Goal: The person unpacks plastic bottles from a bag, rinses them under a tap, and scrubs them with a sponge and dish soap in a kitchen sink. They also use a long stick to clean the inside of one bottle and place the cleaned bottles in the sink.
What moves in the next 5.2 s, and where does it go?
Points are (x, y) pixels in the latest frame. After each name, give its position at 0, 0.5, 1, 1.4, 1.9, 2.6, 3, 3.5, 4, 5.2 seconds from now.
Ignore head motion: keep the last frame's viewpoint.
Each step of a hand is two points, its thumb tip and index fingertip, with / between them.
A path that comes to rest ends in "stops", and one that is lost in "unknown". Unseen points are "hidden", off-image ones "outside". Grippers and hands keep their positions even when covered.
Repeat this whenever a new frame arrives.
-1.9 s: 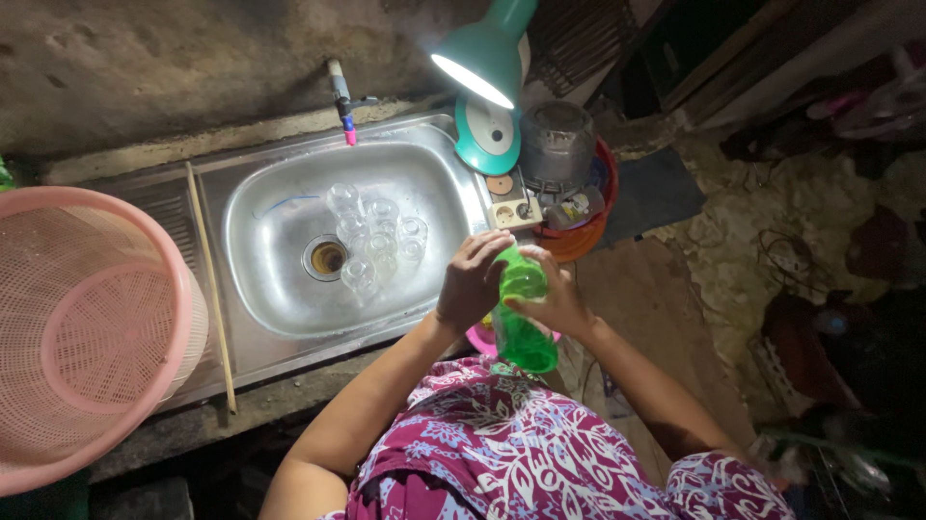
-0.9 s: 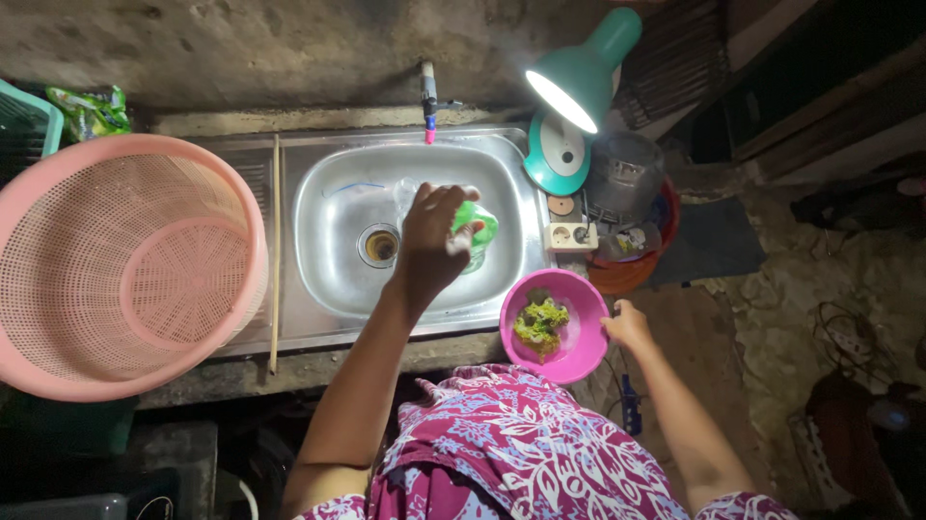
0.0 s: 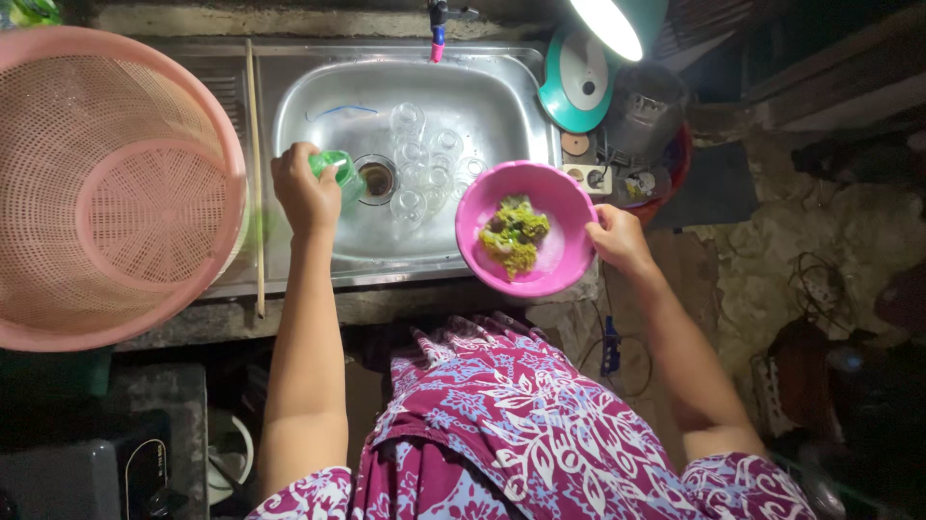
green dish soap bottle: (337, 176) (331, 194) (348, 197) (364, 187) (377, 170) stops
small pink plastic bowl: (527, 228) (505, 178) (490, 118) (482, 90) (481, 81) (486, 65) (490, 52) (487, 52) (485, 58) (505, 98)
tap handle: (453, 13) (453, 13) (453, 13) (453, 13) (453, 13) (475, 12) (474, 6) (473, 8) (467, 5) (449, 0)
left hand: (334, 168)/(317, 154) (336, 190)/(322, 175) (347, 193)/(347, 183) (364, 199)/(360, 186) (418, 111)/(417, 104) (487, 39)/(496, 28) (488, 38)/(494, 40) (489, 39)/(494, 46) (487, 27)/(491, 40) (465, 50)/(452, 29)
right hand: (589, 225)/(587, 215) (572, 182)/(564, 181) (552, 130)/(554, 132) (537, 108)/(537, 115) (525, 107)/(522, 116) (520, 100)/(519, 102) (522, 91)/(521, 92) (520, 91)/(522, 90) (519, 94)/(521, 93) (538, 128)/(535, 130)

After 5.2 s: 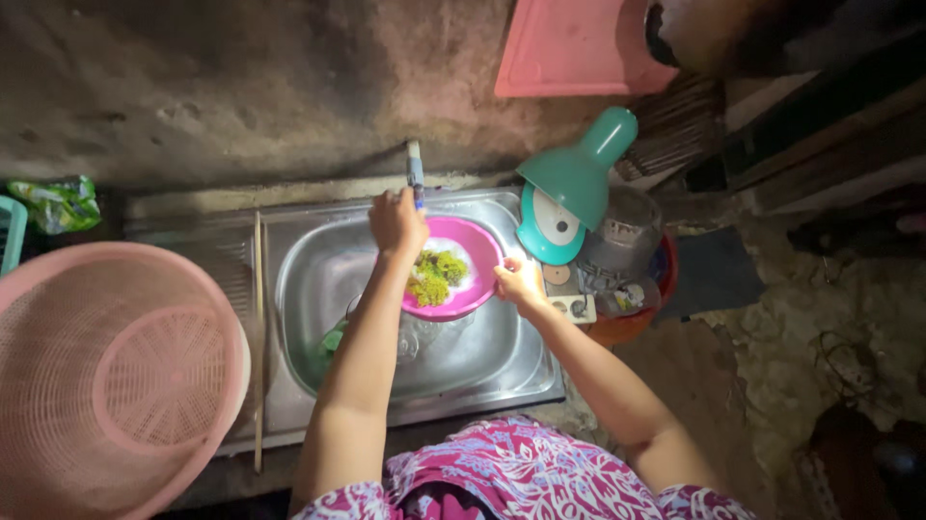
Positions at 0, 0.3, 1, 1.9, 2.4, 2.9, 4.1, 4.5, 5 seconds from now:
small pink plastic bowl: (447, 267) (464, 286) (510, 369) (498, 347) (388, 263) (341, 233) (297, 230) (315, 240) (349, 254)
yellow-green sponge: (435, 276) (435, 276) (488, 360) (469, 357) (369, 287) (379, 307) stops
left hand: (424, 214)/(411, 200) (408, 283)/(399, 278) (458, 379)/(451, 376) (441, 380)/(431, 379) (325, 325)/(316, 329) (299, 266)/(289, 270) (274, 246)/(261, 243) (281, 262)/(268, 262) (302, 279)/(286, 273)
right hand: (496, 271)/(494, 272) (519, 288)/(515, 286) (487, 385)/(473, 360) (467, 354)/(476, 353) (361, 303)/(344, 285) (347, 225)/(340, 222) (347, 220)/(344, 213) (365, 225)/(362, 224) (356, 316)/(341, 287)

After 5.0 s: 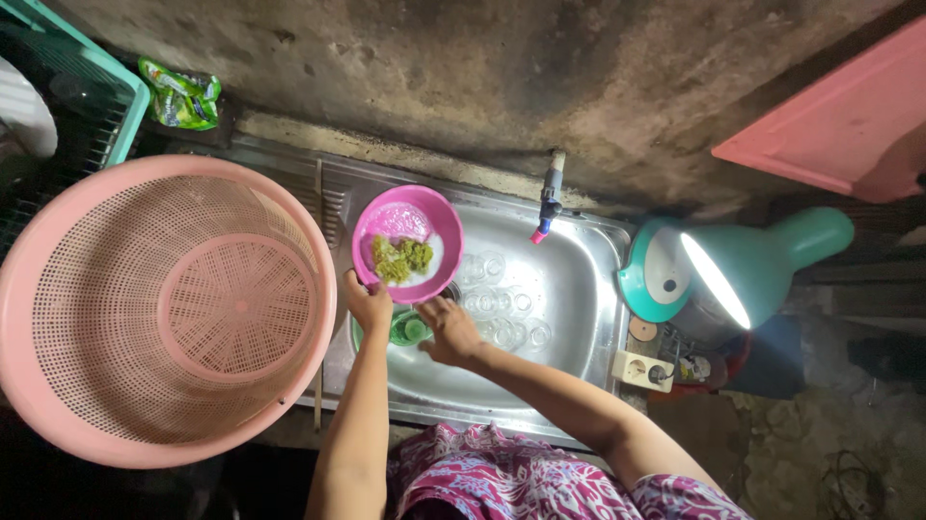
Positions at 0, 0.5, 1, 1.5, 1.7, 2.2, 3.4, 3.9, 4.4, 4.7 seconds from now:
green dish soap bottle: (409, 329) (409, 329) (409, 329) (409, 329) (409, 329) (426, 406) (709, 345) (640, 284) (599, 274) (592, 276)
small pink plastic bowl: (407, 243) (408, 277) (412, 291) (423, 295) (422, 296) (423, 281) stops
left hand: (375, 282)/(362, 273) (377, 312)/(363, 302) (383, 333)/(375, 323) (390, 336)/(381, 320) (399, 360)/(408, 339) (425, 390)/(415, 366) (653, 359)/(669, 309) (560, 368)/(559, 342) (533, 361)/(531, 336) (528, 363)/(524, 338)
right hand: (425, 343)/(417, 308) (409, 373)/(407, 362) (418, 395)/(410, 376) (424, 392)/(414, 373) (432, 393)/(424, 367) (458, 406)/(457, 388) (639, 325)/(680, 301) (608, 288)/(641, 264) (581, 286)/(606, 258) (581, 288)/(603, 259)

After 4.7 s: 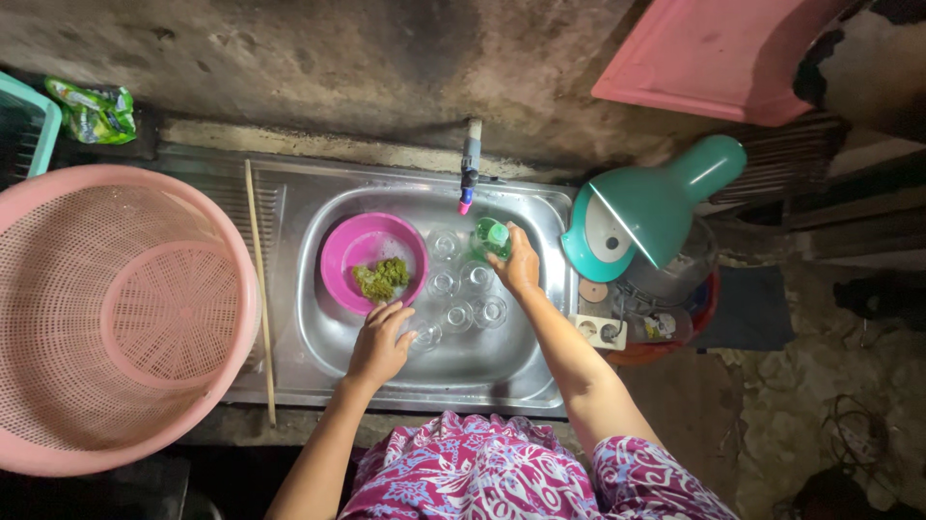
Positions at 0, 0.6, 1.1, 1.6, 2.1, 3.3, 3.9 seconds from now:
green dish soap bottle: (491, 241) (469, 224) (469, 224) (469, 224) (469, 224) (469, 224) (464, 245)
yellow-green sponge: (380, 277) (380, 277) (389, 254) (392, 270) (393, 255) (382, 243) (449, 329)
left hand: (414, 334)/(410, 310) (390, 328)/(386, 311) (375, 270)/(383, 235) (364, 251)/(368, 251) (363, 252)/(354, 230) (344, 233)/(360, 236) (462, 251)/(469, 240)
right hand: (488, 255)/(508, 224) (486, 263)/(503, 228) (492, 289)/(504, 263) (436, 277)/(439, 260) (381, 216)/(359, 217) (356, 227)/(358, 226) (422, 292)/(417, 300)

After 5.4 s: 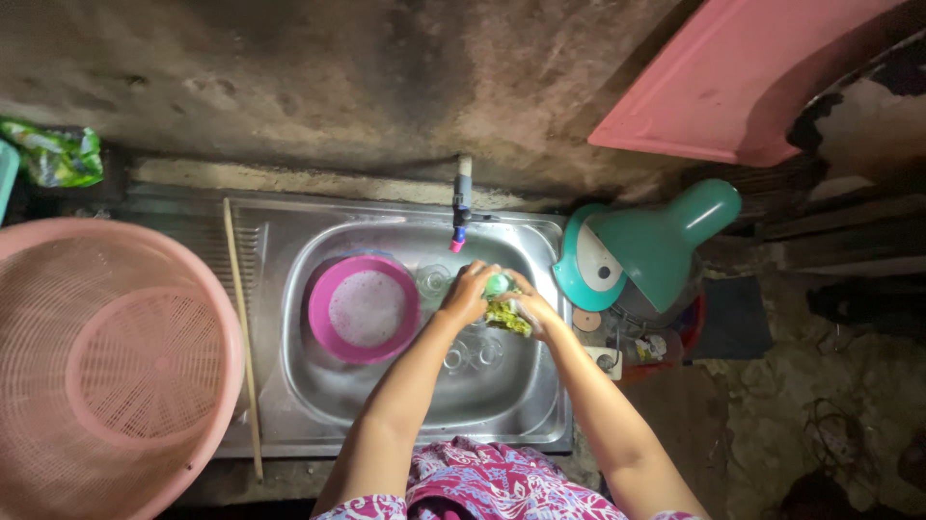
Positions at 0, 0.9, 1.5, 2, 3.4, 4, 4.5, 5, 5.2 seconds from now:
green dish soap bottle: (498, 290) (270, 222) (223, 233) (212, 258) stops
yellow-green sponge: (506, 315) (300, 242) (259, 251) (347, 264) (416, 342) (374, 383) (385, 381) (413, 291) (402, 298)
clear plastic bottle: (453, 355) (453, 355) (453, 355) (453, 355) (413, 338) (405, 332) (407, 328) (426, 339) (429, 332)
left hand: (484, 296)/(499, 268) (270, 248)/(246, 202) (222, 242)/(186, 208) (290, 286)/(267, 256) (372, 300)/(350, 299) (365, 330)/(379, 316) (360, 325)/(374, 309) (388, 351)/(411, 332) (430, 386)/(387, 326)
right hand: (501, 299)/(501, 271) (275, 231)/(264, 195) (223, 238)/(214, 202) (333, 245)/(326, 238) (407, 341)/(407, 326) (355, 409)/(356, 380) (368, 391)/(382, 354) (393, 309)/(399, 280) (394, 311)/(402, 283)

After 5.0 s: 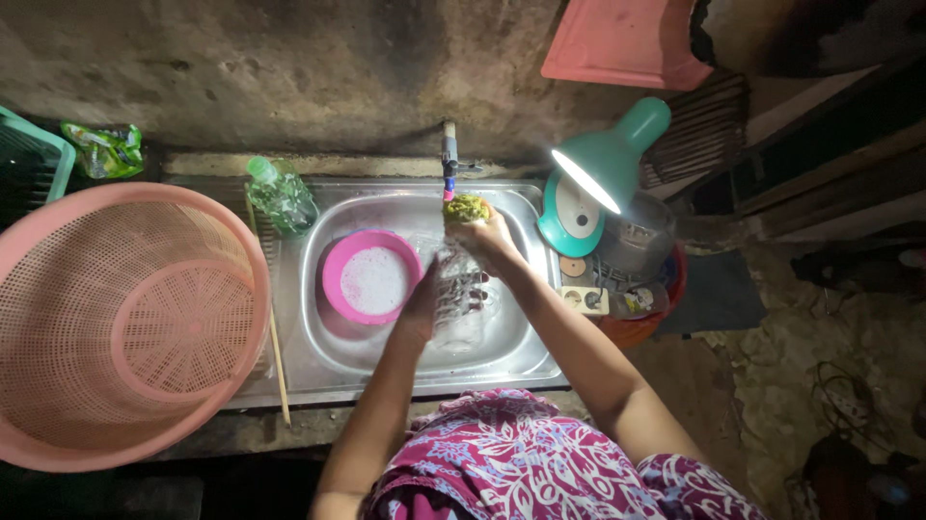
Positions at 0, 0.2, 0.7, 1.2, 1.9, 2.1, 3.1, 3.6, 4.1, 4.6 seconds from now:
yellow-green sponge: (466, 211) (457, 216) (456, 222) (469, 221) (442, 289) (450, 234) (448, 205) (473, 203) (414, 289) (450, 285)
clear plastic bottle: (457, 286) (460, 280) (462, 281) (461, 290) (434, 256) (454, 284) (437, 290) (457, 273) (420, 250) (414, 234)
left hand: (446, 263)/(459, 255) (482, 296)/(440, 247) (484, 295)/(448, 251) (471, 284)/(451, 258) (421, 237)/(424, 230) (426, 246)/(451, 239) (414, 248)/(447, 244) (453, 252)/(443, 226) (403, 225)/(427, 227) (393, 210)/(417, 209)
right hand: (449, 226)/(452, 203) (450, 229)/(457, 202) (449, 241)/(459, 211) (461, 229)/(465, 214) (428, 315)/(422, 301) (441, 240)/(442, 223) (433, 223)/(436, 194) (458, 204)/(455, 196) (415, 307)/(400, 289) (434, 291)/(449, 259)

